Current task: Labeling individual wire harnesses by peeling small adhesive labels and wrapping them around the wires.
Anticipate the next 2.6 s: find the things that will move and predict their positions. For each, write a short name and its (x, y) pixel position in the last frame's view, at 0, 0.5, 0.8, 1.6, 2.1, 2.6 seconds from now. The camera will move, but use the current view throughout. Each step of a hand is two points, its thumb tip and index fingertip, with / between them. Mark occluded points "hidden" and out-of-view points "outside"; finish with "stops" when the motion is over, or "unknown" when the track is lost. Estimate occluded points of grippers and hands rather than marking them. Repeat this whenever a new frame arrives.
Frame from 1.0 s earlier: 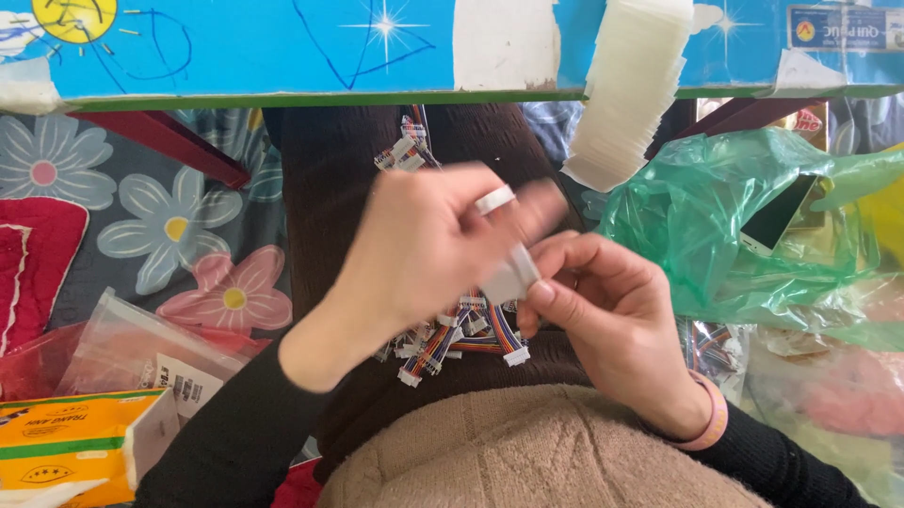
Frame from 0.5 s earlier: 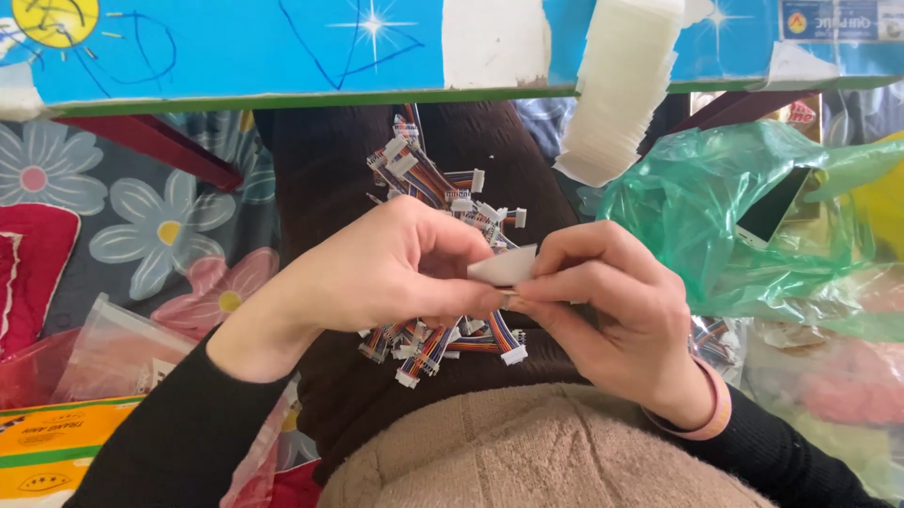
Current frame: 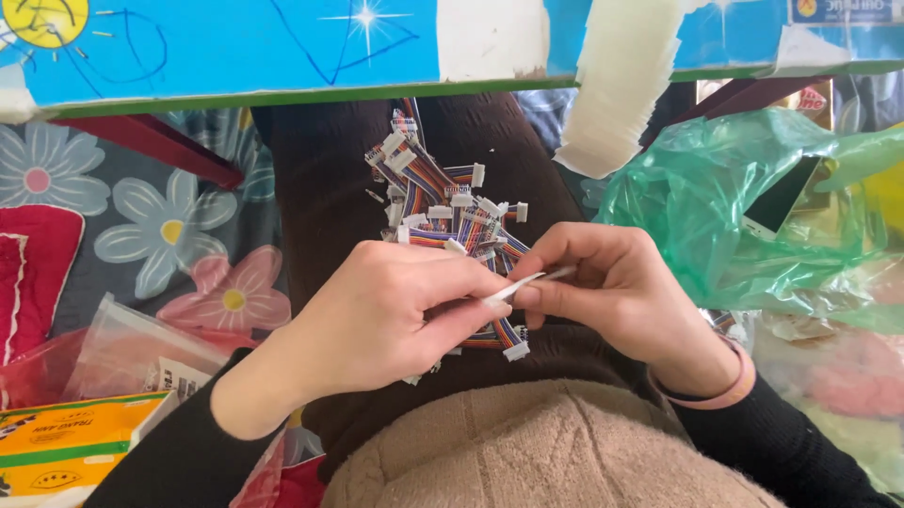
white adhesive label: (520, 285) (498, 291) (507, 283) hidden hidden hidden
multicolored wire harness with white connectors: hidden hidden hidden (529, 245) (552, 289) (538, 255)
left hand: (504, 306)/(511, 304) (496, 286)/(486, 283) (501, 274)/(477, 283) (469, 57)/(459, 30) (535, 238)/(545, 217) (541, 228)/(551, 146)
right hand: (517, 294)/(517, 286) (522, 295)/(509, 285) (524, 285)/(513, 276) (528, 255)/(535, 229) (564, 264)/(533, 276) (549, 260)/(531, 279)

